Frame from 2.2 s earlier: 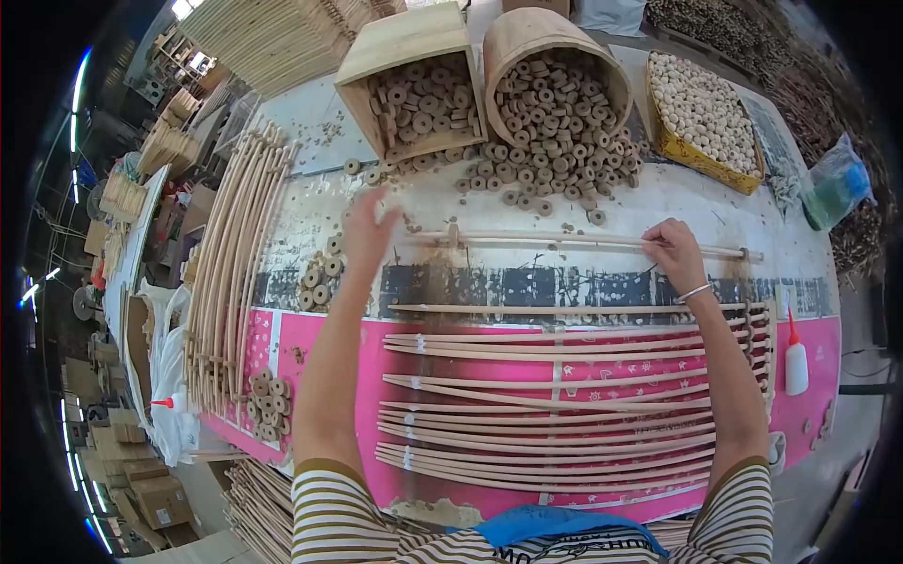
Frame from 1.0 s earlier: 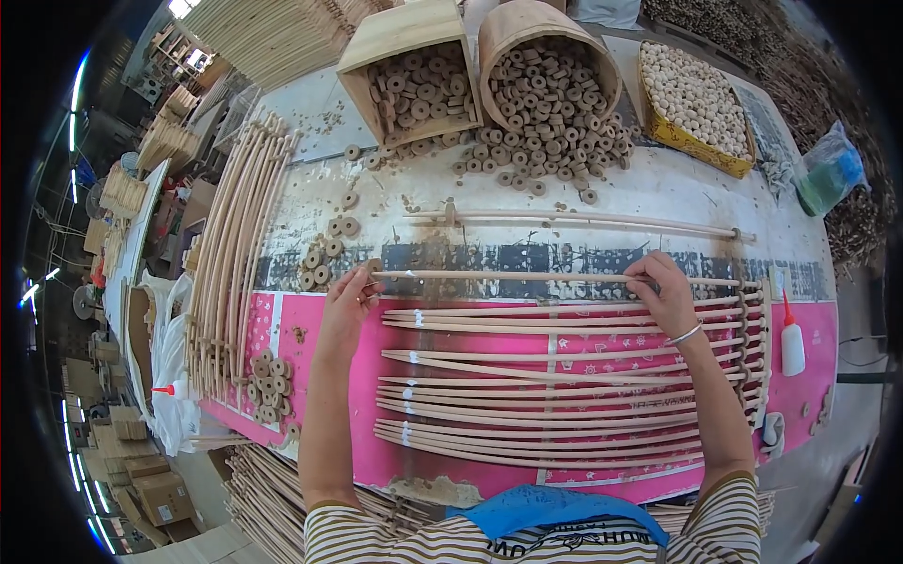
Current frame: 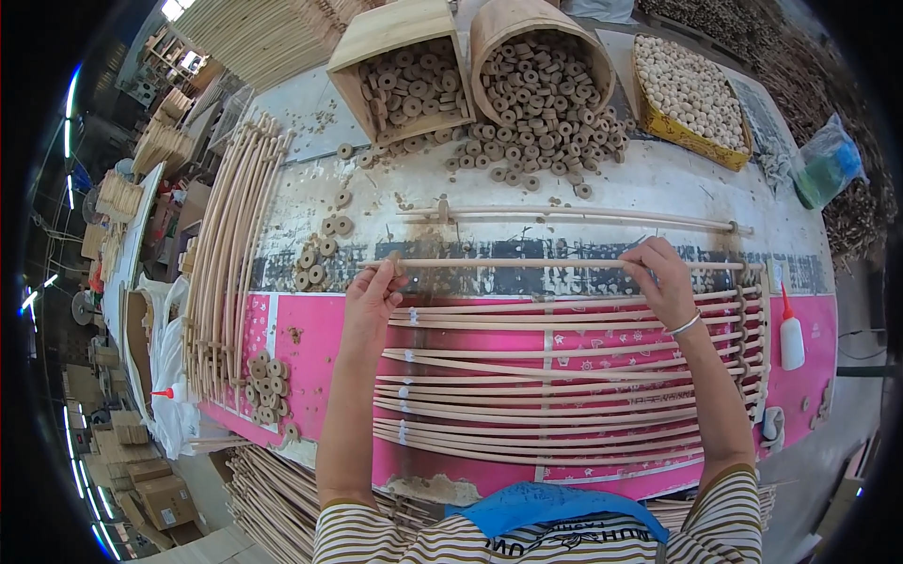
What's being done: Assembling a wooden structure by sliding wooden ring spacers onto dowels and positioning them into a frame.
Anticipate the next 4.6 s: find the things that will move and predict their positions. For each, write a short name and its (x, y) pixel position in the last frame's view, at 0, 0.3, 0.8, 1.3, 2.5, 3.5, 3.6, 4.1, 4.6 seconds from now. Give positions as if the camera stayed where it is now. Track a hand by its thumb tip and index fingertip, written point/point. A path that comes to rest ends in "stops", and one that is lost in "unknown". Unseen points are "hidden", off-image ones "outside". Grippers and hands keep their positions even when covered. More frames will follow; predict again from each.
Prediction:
long pointed wooden dowel: (557, 262) (565, 264) (567, 263) (565, 267) (562, 238) stops
long pointed wooden dowel: (564, 306) (564, 306) (564, 306) (564, 306) (564, 306) (564, 302) (565, 302) (557, 277) (554, 274)
brown wooden ring spacer: (394, 262) (378, 266) (399, 263) (417, 265) (436, 233) stops
brown wooden ring spacer: hidden hidden hidden hidden hidden hidden hidden (356, 267) (382, 271)
left hand: (385, 262)/(391, 262) (366, 266)/(370, 266) (382, 278)/(390, 282) (413, 282)/(413, 253) (433, 252)/(430, 222) (336, 238)/(337, 227) (335, 239)/(336, 227) (347, 268)/(353, 258) (376, 273)/(361, 245)
right hand: (628, 268)/(629, 260) (602, 270)/(607, 259) (604, 267)/(610, 262) (616, 271)/(621, 264) (624, 242)/(627, 233) (621, 303)/(623, 295) (621, 302)/(622, 296) (625, 284)/(626, 278) (626, 281)/(626, 276)

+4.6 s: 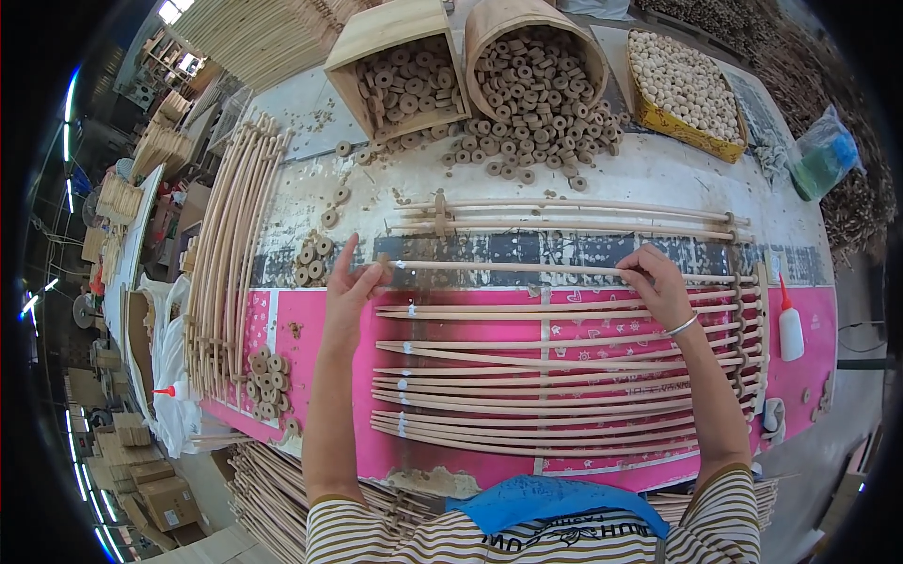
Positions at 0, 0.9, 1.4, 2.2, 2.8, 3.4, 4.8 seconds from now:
long pointed wooden dowel: (553, 268) (574, 263) (559, 261) (559, 252) (563, 244) stops
long pointed wooden dowel: (562, 307) (562, 307) (562, 307) (562, 307) (562, 307) (559, 312) (553, 283)
brown wooden ring spacer: (382, 265) (408, 260) (415, 254) (422, 249) (424, 239) stops
brown wooden ring spacer: hidden hidden hidden hidden hidden (321, 249) (391, 276)
left hand: (376, 267)/(362, 241) (397, 258)/(362, 225) (406, 271)/(402, 233) (417, 266)/(417, 238) (368, 254)/(363, 228) (325, 265)/(316, 242) (382, 276)/(391, 278)
right hand: (624, 274)/(624, 268) (611, 270)/(617, 261) (617, 268)/(622, 263) (617, 259)/(621, 251) (633, 263)/(636, 250) (618, 309)/(618, 305) (618, 290)/(621, 280)

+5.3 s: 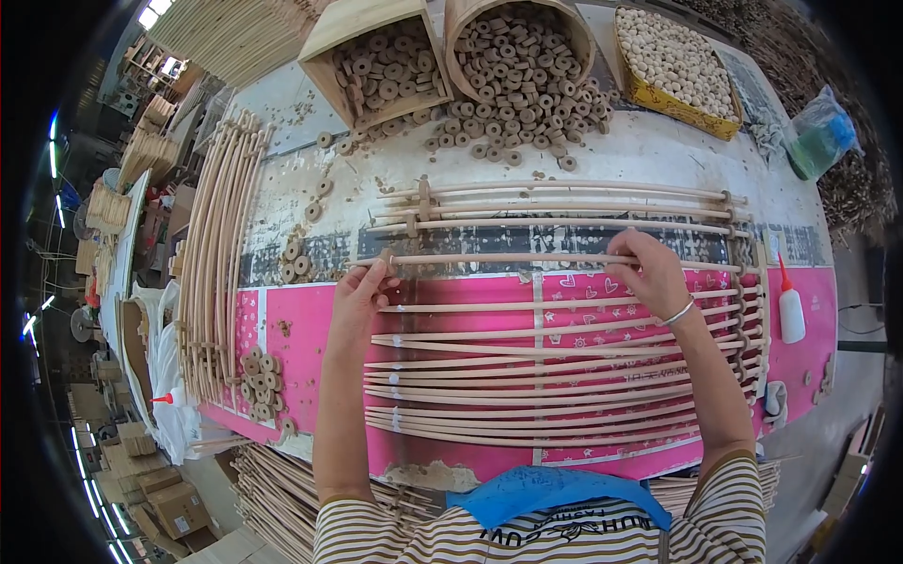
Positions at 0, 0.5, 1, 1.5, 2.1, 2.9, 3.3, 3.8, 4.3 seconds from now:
long pointed wooden dowel: (547, 258) (551, 255) (553, 251) (559, 251) (555, 242) stops
long pointed wooden dowel: (556, 305) (556, 305) (556, 305) (556, 305) (556, 305) (556, 305) (546, 288) (548, 283) (551, 276)
brown wooden ring spacer: (387, 259) (403, 256) (408, 253) (404, 253) (405, 246) stops
brown wooden ring spacer: hidden hidden hidden hidden hidden (318, 229) (343, 281) (373, 281) (386, 280)
left hand: (378, 263)/(386, 264) (391, 278)/(390, 274) (405, 269)/(402, 243) (394, 269)/(393, 244) (397, 263)/(395, 239) (322, 235)/(317, 222) (334, 282)/(339, 273) (363, 280)/(347, 260) (379, 282)/(339, 257)
right hand: (611, 263)/(613, 257) (607, 260)/(611, 251) (606, 253)/(610, 248) (598, 260)/(602, 242) (606, 248)/(608, 238) (619, 305)/(618, 292) (618, 295)/(621, 285) (614, 289)/(618, 281) (610, 282)/(616, 274)

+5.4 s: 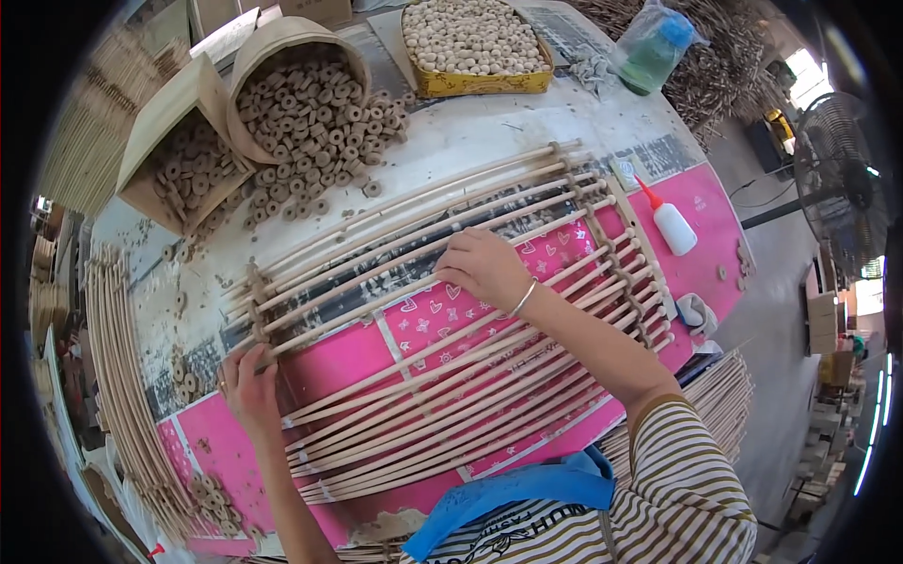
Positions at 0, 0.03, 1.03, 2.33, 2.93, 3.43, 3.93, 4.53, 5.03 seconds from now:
long pointed wooden dowel: (446, 343) (446, 343) (446, 343) (420, 330) (410, 323) (407, 323) (406, 320) (403, 315) (392, 314)
brown wooden ring spacer: (181, 300) (181, 300) (180, 302) (243, 411) (266, 390) (270, 387) (279, 383) (283, 373) (273, 373)
left hand: (269, 370)/(257, 350) (269, 370)/(257, 350) (188, 317)/(173, 294) (238, 416)/(241, 402) (259, 397)/(220, 388) (265, 394)/(221, 383) (270, 395)/(231, 377) (290, 388)/(271, 368) (211, 378)/(195, 364)
right hand: (441, 277)/(443, 270) (441, 277)/(442, 268) (465, 301)/(460, 289) (464, 318)/(462, 311) (455, 312)/(454, 300) (445, 314)/(449, 301) (446, 307)/(447, 296) (443, 297)/(446, 291) (465, 316)/(460, 301)

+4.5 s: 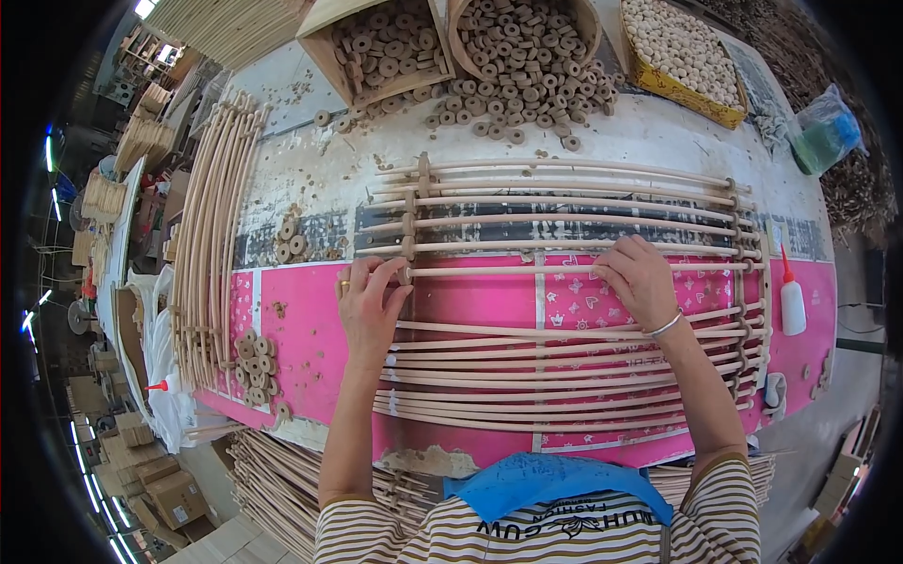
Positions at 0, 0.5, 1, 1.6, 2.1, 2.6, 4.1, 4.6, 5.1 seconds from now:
long pointed wooden dowel: (555, 269) (550, 264) (553, 264) (550, 268) (593, 266) (580, 266) (554, 262) stops
long pointed wooden dowel: (556, 333) (556, 333) (556, 333) (556, 333) (556, 333) (556, 333) (551, 295) (551, 282) (550, 288)
brown wooden ring spacer: hidden hidden hidden hidden hidden hidden (300, 242) (294, 240) (335, 280)
left hand: (407, 290)/(400, 263) (325, 249)/(313, 229) (393, 284)/(387, 252) (401, 291)/(399, 265) (388, 288)/(388, 263) (388, 289)/(389, 265) (304, 248)/(295, 237) (295, 252)/(284, 239) (321, 291)/(330, 274)
right hand: (599, 270)/(604, 266) (615, 295)/(618, 280) (609, 272)/(606, 255) (604, 271)/(604, 263) (597, 272)/(594, 263) (596, 271)/(591, 264) (613, 317)/(615, 307) (611, 302)/(612, 293) (609, 308)/(610, 299)

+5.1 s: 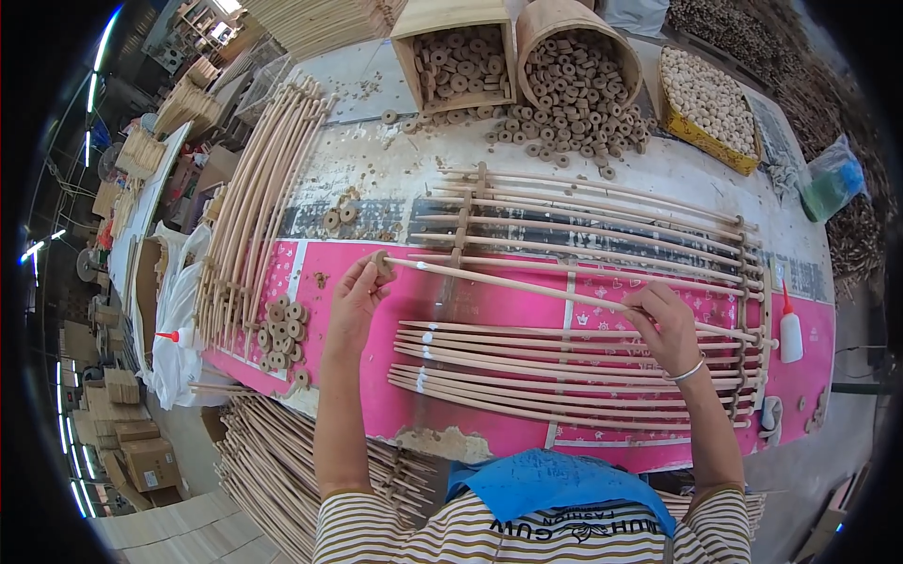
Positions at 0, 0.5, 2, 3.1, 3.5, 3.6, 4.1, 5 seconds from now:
long pointed wooden dowel: (578, 334) (578, 334) (578, 334) (578, 334) (579, 334) (579, 335) (574, 319) (573, 311)
brown wooden ring spacer: (381, 261) (403, 280) (440, 282) (451, 281) stops
brown wooden ring spacer: (347, 214) (347, 214) (347, 214) (345, 216) (362, 239) (370, 260) (388, 302) (418, 298)
left hand: (369, 265)/(379, 253) (395, 280)/(403, 269) (433, 294)/(435, 269) (348, 223)/(344, 200) (364, 251)/(359, 235) (371, 269)/(366, 253) (378, 304)/(387, 293) (411, 299)/(419, 289)
right hand: (629, 312)/(631, 304) (618, 314)/(624, 305) (617, 301)/(622, 293) (628, 334)/(631, 323) (623, 337)/(625, 329) (622, 335)/(626, 329) (627, 325)/(629, 320) (621, 316)/(626, 311)

